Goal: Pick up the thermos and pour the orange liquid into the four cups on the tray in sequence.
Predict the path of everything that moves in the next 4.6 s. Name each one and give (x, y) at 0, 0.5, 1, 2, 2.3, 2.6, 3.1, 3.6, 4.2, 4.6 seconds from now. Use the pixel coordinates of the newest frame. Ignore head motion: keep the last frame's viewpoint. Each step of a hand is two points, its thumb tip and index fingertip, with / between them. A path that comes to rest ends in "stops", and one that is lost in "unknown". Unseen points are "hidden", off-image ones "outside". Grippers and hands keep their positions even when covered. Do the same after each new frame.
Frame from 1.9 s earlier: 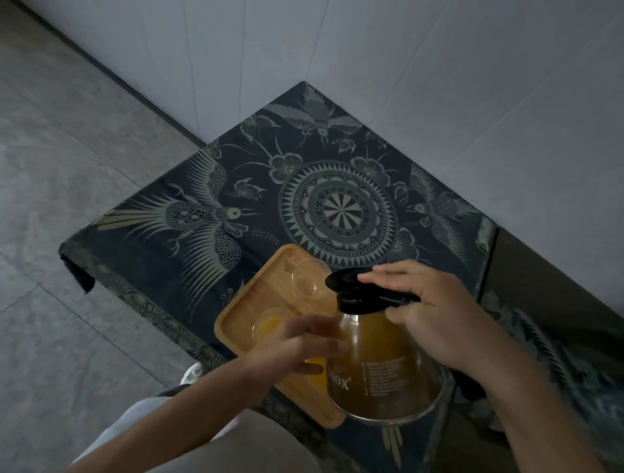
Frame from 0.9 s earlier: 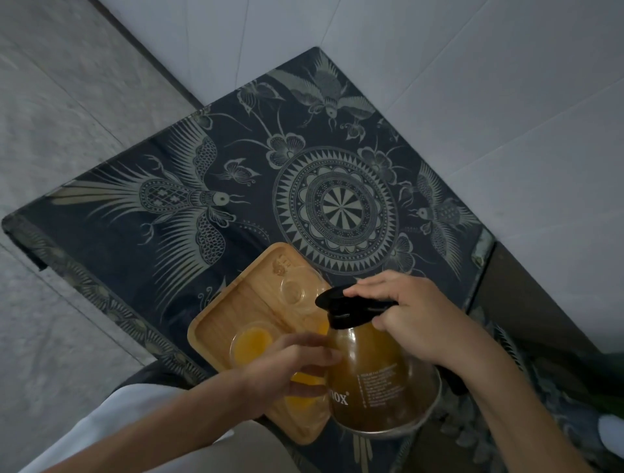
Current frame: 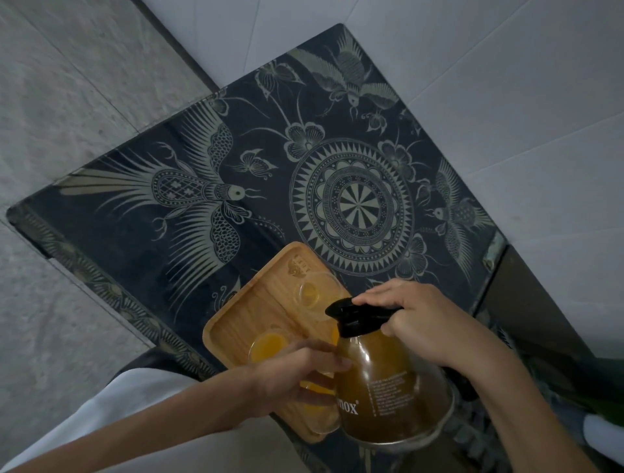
glass thermos jug with black lid: (388, 377) (388, 375) (392, 380) (390, 384) (388, 386) (383, 389) (383, 408) (432, 454) outside (430, 456)
left hand: (349, 365)/(347, 355) (346, 359)/(355, 357) (350, 361)/(360, 361) (348, 365)/(357, 363) (347, 369)/(355, 365) (341, 366)/(350, 363) (359, 394)/(356, 361) (422, 460)/(413, 413) outside outside/(436, 426)
right hand: (389, 323)/(346, 300) (386, 321)/(343, 297) (390, 320)/(346, 297) (388, 326)/(344, 302) (389, 329)/(346, 304) (397, 339)/(357, 304) (420, 391)/(408, 348) outside/(514, 458) outside outside/(480, 471)

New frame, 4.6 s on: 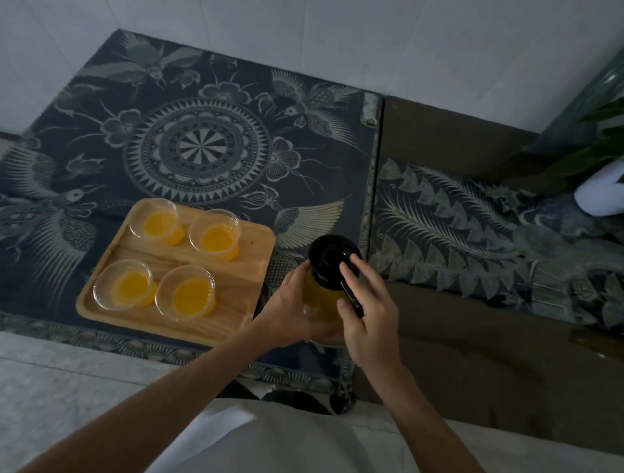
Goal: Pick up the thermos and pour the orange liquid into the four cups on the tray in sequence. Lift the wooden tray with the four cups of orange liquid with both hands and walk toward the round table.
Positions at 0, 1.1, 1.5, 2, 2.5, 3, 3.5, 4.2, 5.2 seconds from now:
wooden tray with four cups: (177, 273) (177, 273) (177, 273) (177, 273) (177, 273) (183, 271) (188, 273) (189, 276) (125, 248)
left hand: (346, 328)/(317, 261) (323, 328)/(323, 258) (317, 331)/(315, 247) (227, 271)/(195, 172) (43, 189)/(62, 179) (120, 256)/(119, 245) (125, 265)/(118, 248) (119, 264)/(113, 247) (24, 247)/(25, 227)
right hand: (344, 297)/(345, 262) (327, 328)/(346, 296) (318, 335)/(344, 297) (283, 273)/(313, 228) (271, 251)/(294, 221) (244, 267)/(271, 261) (259, 274)/(260, 270) (262, 268)/(266, 266) (202, 215)/(210, 217)

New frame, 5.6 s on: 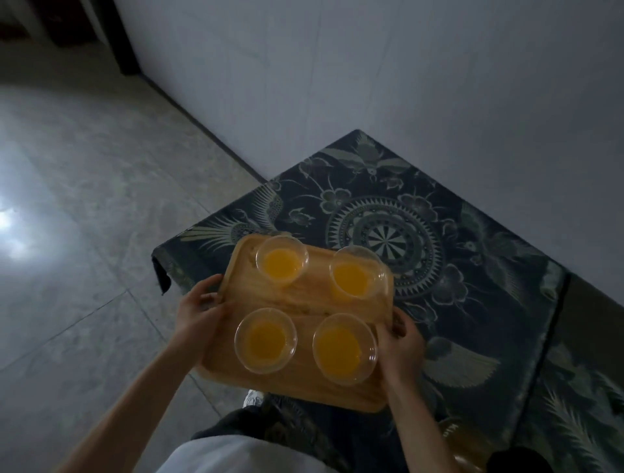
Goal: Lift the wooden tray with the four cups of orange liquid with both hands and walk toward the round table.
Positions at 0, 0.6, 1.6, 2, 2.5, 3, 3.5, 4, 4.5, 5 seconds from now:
wooden tray with four cups: (301, 320) (210, 380) outside outside outside outside outside outside outside outside
left hand: (232, 305)/(228, 277) (124, 410)/(96, 384) outside outside unknown
right hand: (379, 310)/(389, 306) (285, 318)/(292, 302) outside outside outside outside outside outside outside outside

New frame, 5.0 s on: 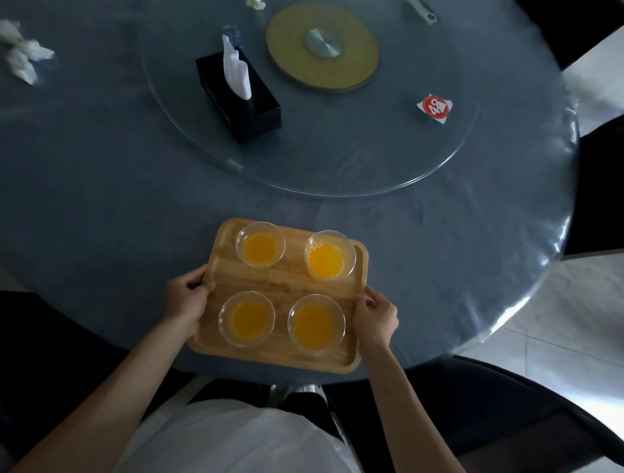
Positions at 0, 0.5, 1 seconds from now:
right hand: (366, 299)/(364, 286) (367, 303)/(364, 289) (363, 297)/(352, 299)

